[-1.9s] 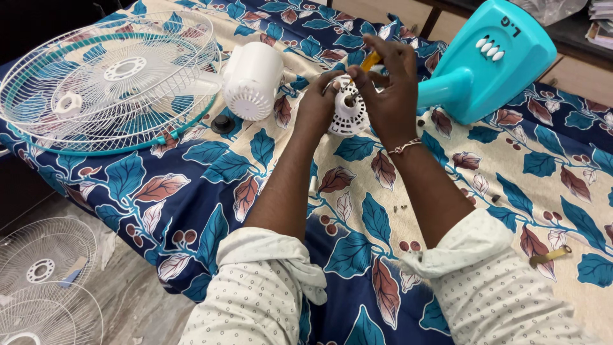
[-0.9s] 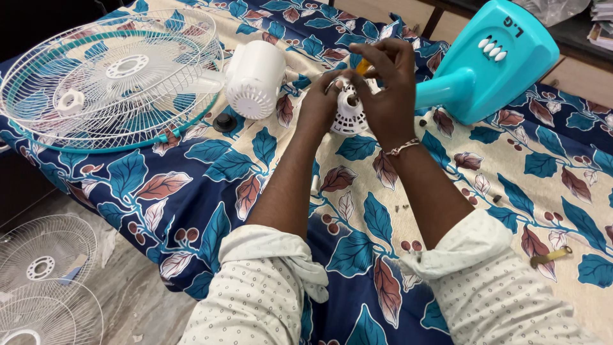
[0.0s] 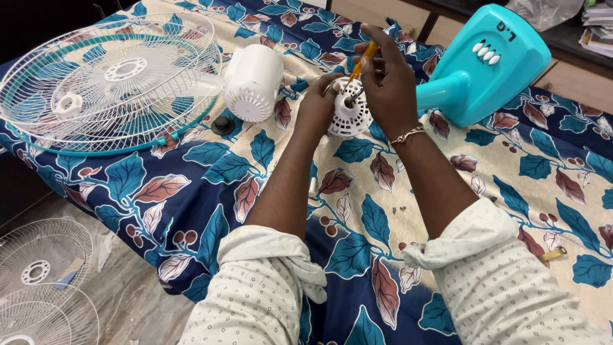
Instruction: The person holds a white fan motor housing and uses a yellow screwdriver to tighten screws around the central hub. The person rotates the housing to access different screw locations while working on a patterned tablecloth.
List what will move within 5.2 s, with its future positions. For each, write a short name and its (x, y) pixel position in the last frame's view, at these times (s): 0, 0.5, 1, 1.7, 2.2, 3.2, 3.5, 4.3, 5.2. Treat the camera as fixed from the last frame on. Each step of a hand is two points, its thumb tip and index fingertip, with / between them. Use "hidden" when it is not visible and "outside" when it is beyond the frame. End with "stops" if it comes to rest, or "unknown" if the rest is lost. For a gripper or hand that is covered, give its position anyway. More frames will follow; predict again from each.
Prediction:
yellow screwdriver: (363, 61) (357, 51) (351, 40) (366, 56) (359, 51) (361, 51) (360, 56) (362, 56) (372, 33)
left hand: (335, 88)/(340, 78) (336, 80)/(337, 74) (341, 78)/(341, 72) (339, 81)/(339, 74) (338, 80)/(339, 72) (338, 79)/(340, 73) (337, 79)/(340, 74) (338, 82)/(340, 74) (384, 40)/(381, 5)
right hand: (362, 60)/(363, 27) (349, 53)/(363, 17) (340, 47)/(344, 18) (366, 54)/(374, 22) (353, 47)/(358, 14) (360, 50)/(366, 22) (351, 64)/(362, 33) (363, 54)/(366, 26) (364, 55)/(380, 19)

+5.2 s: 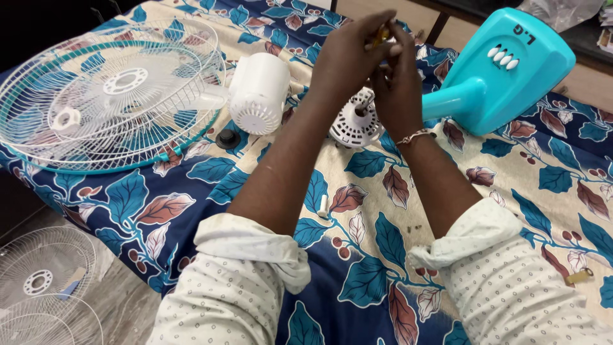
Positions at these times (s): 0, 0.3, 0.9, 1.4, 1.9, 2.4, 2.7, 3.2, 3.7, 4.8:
yellow screwdriver: (380, 36) (378, 38) (372, 35) (376, 39) (377, 31) (373, 35) (376, 33) (371, 38) (365, 31) (362, 32)
white perforated fan motor housing: (356, 120) (356, 120) (358, 116) (358, 117) (359, 115) (358, 116) (358, 115) (359, 114) (360, 108) (360, 107)
left hand: (393, 44)/(390, 7) (384, 45)/(386, 19) (386, 46)/(380, 15) (377, 47)/(381, 8) (384, 37)/(383, 12) (386, 42)/(383, 20) (379, 42)/(378, 21) (391, 48)/(376, 24) (376, 38)/(372, 24) (365, 36)/(357, 5)
right hand: (372, 60)/(390, 22) (374, 75)/(391, 35) (339, 127)/(362, 79) (340, 122)/(358, 102) (336, 119)/(356, 87) (336, 120)/(355, 84) (337, 121)/(355, 92) (337, 121)/(352, 84) (336, 118)/(379, 58) (339, 118)/(359, 84)

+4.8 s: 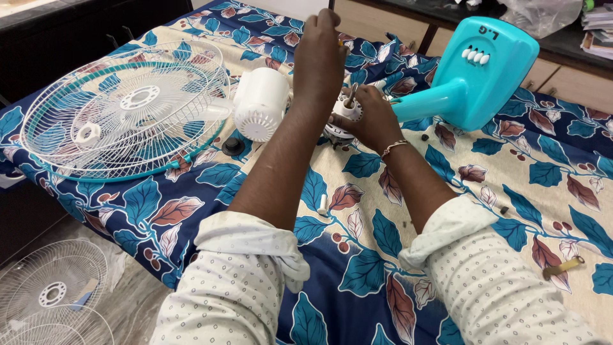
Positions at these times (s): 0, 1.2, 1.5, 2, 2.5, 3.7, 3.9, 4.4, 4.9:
yellow screwdriver: (341, 45) (352, 45) (354, 46) (350, 50) (349, 49) (350, 43) (353, 43) (353, 54) (348, 56)
left hand: (344, 48)/(335, 22) (354, 52)/(354, 31) (358, 44)/(364, 30) (351, 49)/(354, 40) (363, 52)/(354, 34) (358, 47)/(353, 34) (359, 47)/(357, 33) (349, 51)/(361, 35) (360, 60)/(358, 43)

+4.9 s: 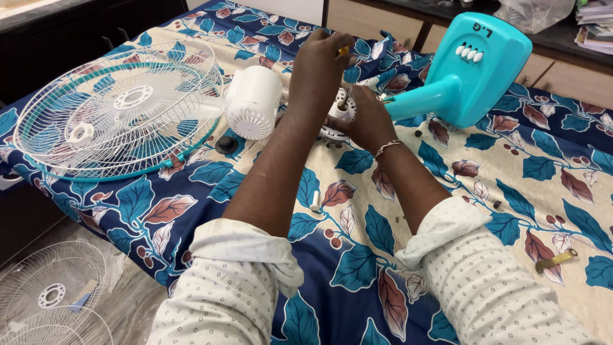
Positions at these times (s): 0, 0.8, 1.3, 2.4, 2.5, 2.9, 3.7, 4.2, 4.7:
yellow screwdriver: (342, 53) (347, 54) (344, 48) (356, 50) (349, 49) (336, 71) (339, 62) (345, 58) (346, 60)
left hand: (353, 56)/(351, 40) (366, 62)/(354, 41) (343, 52)/(348, 35) (355, 54)/(363, 38) (349, 52)/(354, 33) (340, 60)/(345, 46) (348, 54)/(347, 36) (351, 58)/(354, 40) (344, 63)/(354, 40)
right hand: (321, 122)/(340, 80) (320, 121)/(343, 87) (320, 121)/(340, 84) (322, 122)/(341, 94) (321, 122)/(341, 91) (317, 124)/(340, 86) stops

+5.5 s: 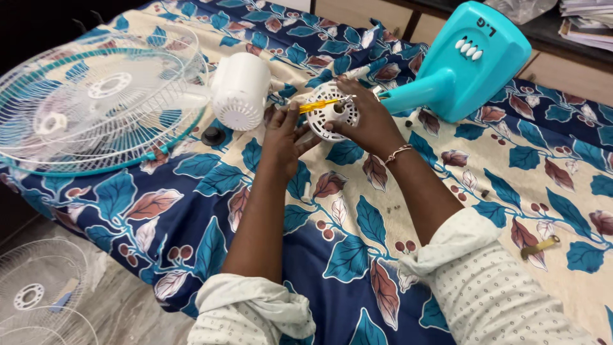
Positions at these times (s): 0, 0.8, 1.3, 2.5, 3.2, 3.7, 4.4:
yellow screwdriver: (318, 104) (304, 145) hidden (315, 158) (313, 155) stops
small metal screw: (388, 210) (388, 210) (388, 210) (388, 210) hidden hidden (361, 114)
left hand: (293, 106)/(301, 108) (286, 122)/(292, 121) (308, 110)/(311, 123) (312, 121)/(326, 134) stops
right hand: (327, 130)/(339, 84) (327, 154)/(335, 93) (328, 154)/(335, 91) (338, 155)/(336, 93) (382, 201)/(381, 195) (344, 151)/(345, 141) (361, 113)/(379, 98)

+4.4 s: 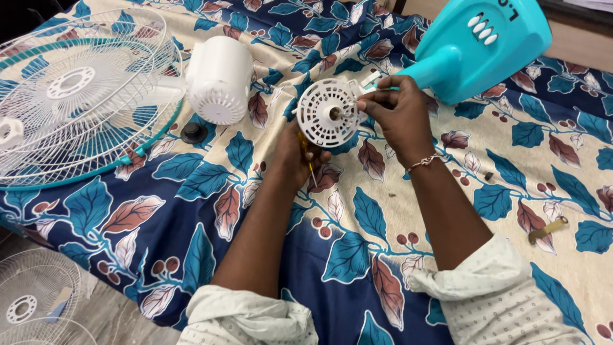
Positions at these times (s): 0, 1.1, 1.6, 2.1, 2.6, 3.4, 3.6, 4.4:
yellow screwdriver: (306, 149) (308, 153) (308, 149) (306, 147) (306, 146) (312, 148) (313, 146) (323, 148)
white perforated fan motor housing: (329, 113) (330, 111) (328, 106) (328, 104) (327, 104) (323, 99) stops
left hand: (301, 117)/(322, 125) (302, 118)/(322, 124) (303, 117)/(322, 125) (302, 116)/(319, 125) (301, 112)/(321, 124) (304, 114)/(322, 115) stops
right hand: (360, 104)/(380, 85) (352, 100)/(356, 72) (351, 99)/(358, 70) (347, 98)/(352, 70) (345, 96)/(351, 72) (353, 88)/(370, 69) (322, 132)/(340, 133) (342, 168)/(329, 150)

